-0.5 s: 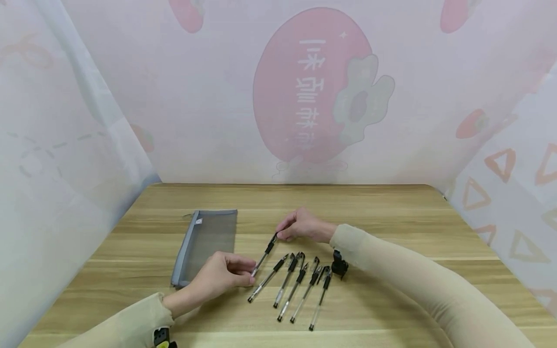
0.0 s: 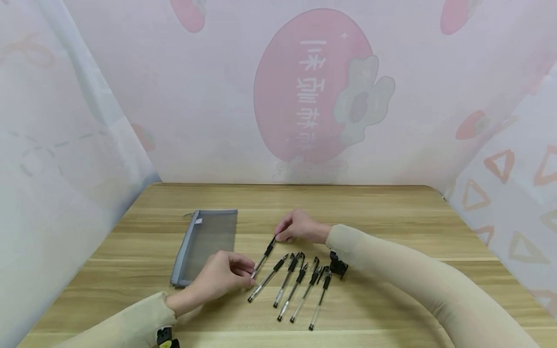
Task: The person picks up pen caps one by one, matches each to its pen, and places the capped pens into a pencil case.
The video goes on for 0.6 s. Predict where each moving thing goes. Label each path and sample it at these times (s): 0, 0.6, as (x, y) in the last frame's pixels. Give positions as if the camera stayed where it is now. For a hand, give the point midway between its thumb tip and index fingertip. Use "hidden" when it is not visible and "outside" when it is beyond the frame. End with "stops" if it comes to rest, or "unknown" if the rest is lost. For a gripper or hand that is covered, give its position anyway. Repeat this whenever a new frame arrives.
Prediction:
left hand: (249, 273) (262, 262)
right hand: (269, 237) (297, 226)

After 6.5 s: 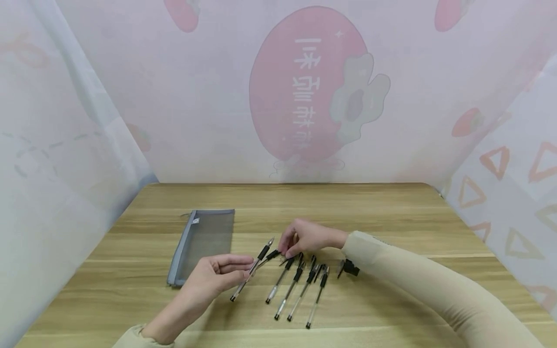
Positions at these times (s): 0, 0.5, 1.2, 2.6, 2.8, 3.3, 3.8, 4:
clear pen with black grip: (252, 270) (252, 269) (251, 268) (252, 267) (252, 266) (258, 262) (270, 259) (272, 258)
pen cap with black clip: (285, 260) (285, 259) (285, 258) (301, 226) stops
left hand: (244, 265) (243, 265) (242, 265) (243, 264) (243, 261) (250, 260) (262, 256) (265, 255)
right hand: (276, 255) (276, 254) (278, 256) (296, 224) (300, 225) (301, 221) stops

